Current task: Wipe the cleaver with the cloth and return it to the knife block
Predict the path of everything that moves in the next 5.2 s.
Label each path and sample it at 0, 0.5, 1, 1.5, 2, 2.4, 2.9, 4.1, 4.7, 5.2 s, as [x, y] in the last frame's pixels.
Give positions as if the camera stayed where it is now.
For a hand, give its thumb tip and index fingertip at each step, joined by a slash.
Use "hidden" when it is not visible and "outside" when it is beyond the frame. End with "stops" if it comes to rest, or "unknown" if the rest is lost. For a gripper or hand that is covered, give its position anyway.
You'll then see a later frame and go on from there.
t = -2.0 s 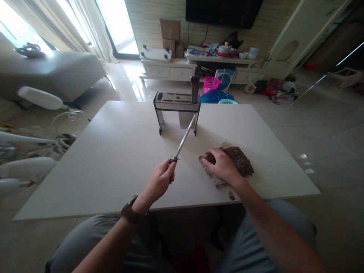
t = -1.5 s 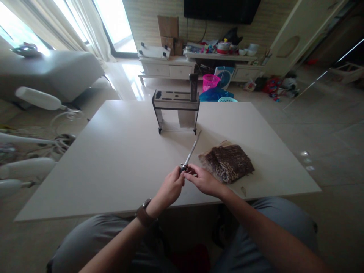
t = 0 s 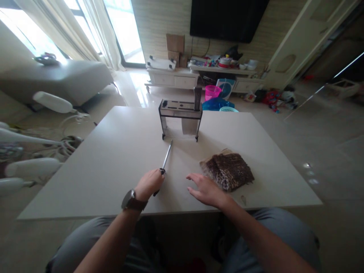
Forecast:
honing steel with black handle: [164, 164] [167, 161] [166, 155] [165, 153] [166, 153] [166, 153] [163, 157] [163, 166] stops
brown and cream cloth: [229, 171] [229, 171] [229, 171] [229, 171] [229, 171] [229, 171] [229, 171] [229, 171] [218, 161] [221, 169]
steel cleaver with black handle: [191, 118] [191, 118] [191, 118] [191, 88] [182, 114] [190, 148] [193, 155] [174, 136] [193, 154] [203, 164]
left hand: [162, 175]/[161, 182] [162, 170]/[160, 171] [163, 166]/[162, 166] [164, 167]/[165, 168] [163, 169]/[165, 171] [164, 168]/[165, 172] [169, 173]/[169, 185] [172, 169]/[169, 173] [192, 182]/[185, 184] [206, 193]/[196, 193]
right hand: [188, 188]/[185, 180] [203, 144]/[207, 136] [187, 101]/[194, 93] [188, 57]/[193, 47] [186, 73]/[184, 50] [188, 131]/[187, 124] [198, 145]/[201, 147] [246, 170]/[248, 173] [223, 166]/[220, 162] [227, 172]/[222, 169]

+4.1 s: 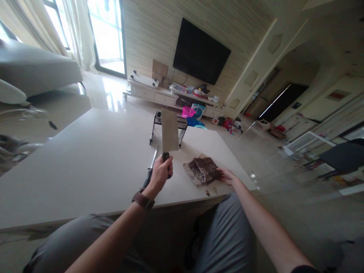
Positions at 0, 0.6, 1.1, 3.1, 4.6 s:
brown and cream cloth: [202, 170] [199, 161] [205, 163] [211, 169] [219, 163]
steel cleaver with black handle: [169, 139] [182, 154] [191, 161] [196, 160] [192, 171]
left hand: [175, 157]/[170, 161] [185, 168]/[178, 173] [194, 176]/[186, 180] [191, 178]/[183, 182] [189, 182]/[180, 185]
right hand: [216, 167]/[217, 170] [202, 163]/[200, 160] [207, 164]/[202, 164] [206, 174]/[204, 170] [213, 162]/[210, 161]

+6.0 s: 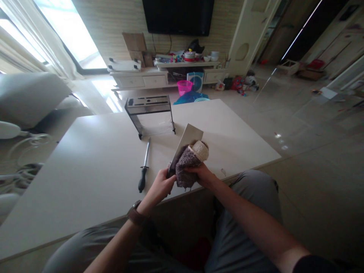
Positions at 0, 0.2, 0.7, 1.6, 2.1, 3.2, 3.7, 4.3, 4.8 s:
brown and cream cloth: [191, 162] [190, 162] [192, 161] [202, 151] [213, 145] [211, 147] [204, 151] [190, 161] [191, 162]
steel cleaver with black handle: [180, 152] [181, 152] [180, 148] [185, 155] [189, 165] [189, 167] [185, 156] [180, 150] [181, 149]
right hand: [183, 171]/[184, 160] [183, 171]/[184, 161] [186, 172]/[186, 157] [197, 154]/[199, 148] [207, 145]/[208, 142] [204, 146]/[204, 142] [197, 152]/[198, 147] [184, 168]/[186, 158] [183, 171]/[184, 161]

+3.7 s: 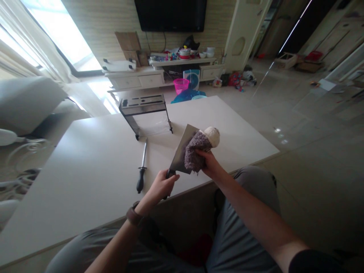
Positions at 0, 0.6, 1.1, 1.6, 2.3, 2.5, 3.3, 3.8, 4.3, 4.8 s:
brown and cream cloth: [200, 149] [187, 160] [188, 160] [192, 155] [187, 161] [187, 161] [186, 162] [187, 161] [191, 157] [195, 154]
steel cleaver with black handle: [181, 155] [177, 149] [177, 147] [175, 147] [176, 147] [176, 147] [176, 147] [176, 145] [176, 145] [180, 151]
left hand: [180, 175]/[174, 180] [178, 175]/[174, 179] [178, 175]/[174, 178] [174, 174]/[170, 175] [174, 180]/[173, 176] [174, 179]/[173, 176] [174, 178]/[171, 177] [178, 178]/[175, 175] [169, 178]/[166, 173] [176, 182]/[174, 178]
right hand: [194, 150]/[195, 145] [181, 167]/[183, 157] [180, 170]/[182, 159] [184, 164]/[186, 152] [179, 170]/[182, 158] [179, 170]/[182, 159] [180, 172]/[181, 158] [181, 169]/[182, 159] [185, 169]/[186, 152] [188, 159]/[190, 150]

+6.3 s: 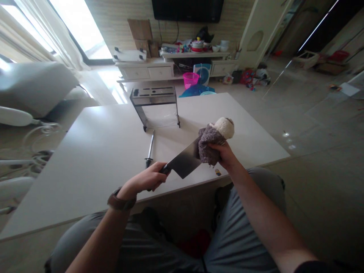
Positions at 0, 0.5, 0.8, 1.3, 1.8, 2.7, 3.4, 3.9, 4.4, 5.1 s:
brown and cream cloth: [214, 141] [213, 142] [210, 147] [204, 152] [202, 153] [198, 146] [195, 147] [195, 148] [195, 140] [185, 125]
steel cleaver with black handle: [185, 162] [182, 161] [180, 170] [179, 173] [179, 174] [180, 166] [176, 167] [174, 168] [174, 149] [172, 112]
left hand: [166, 181]/[167, 175] [162, 180]/[163, 175] [156, 186]/[160, 181] [157, 186]/[162, 181] [158, 187]/[162, 182] [167, 178]/[167, 179] [160, 178]/[165, 176] [160, 178]/[166, 177] unknown
right hand: [207, 145]/[208, 137] [206, 146]/[208, 136] [205, 155]/[204, 141] [201, 159]/[197, 144] [199, 160]/[195, 148] [195, 152]/[190, 140] [192, 153]/[192, 142] [191, 151]/[190, 140] [189, 147]/[191, 135] [177, 124]/[178, 122]

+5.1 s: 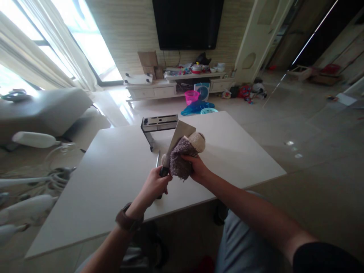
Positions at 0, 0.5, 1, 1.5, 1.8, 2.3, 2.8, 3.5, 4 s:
brown and cream cloth: [185, 155] [185, 164] [183, 165] [180, 156] [175, 164] [175, 167] [174, 163] [189, 145] [183, 155]
steel cleaver with black handle: [175, 144] [174, 156] [170, 158] [165, 150] [164, 149] [164, 149] [163, 151] [153, 155] [165, 160]
left hand: [173, 177]/[168, 176] [175, 185]/[170, 186] [172, 188]/[167, 188] [167, 183]/[163, 182] [163, 187]/[161, 185] [165, 188]/[163, 186] [165, 185]/[163, 183] [153, 183]/[151, 180] [161, 191]/[159, 191]
right hand: [179, 156]/[180, 151] [179, 165]/[180, 160] [176, 170]/[177, 163] [174, 161]/[176, 152] [167, 173]/[169, 161] [167, 177]/[170, 164] [166, 171]/[171, 157] [180, 152]/[184, 142] [176, 160]/[178, 151]

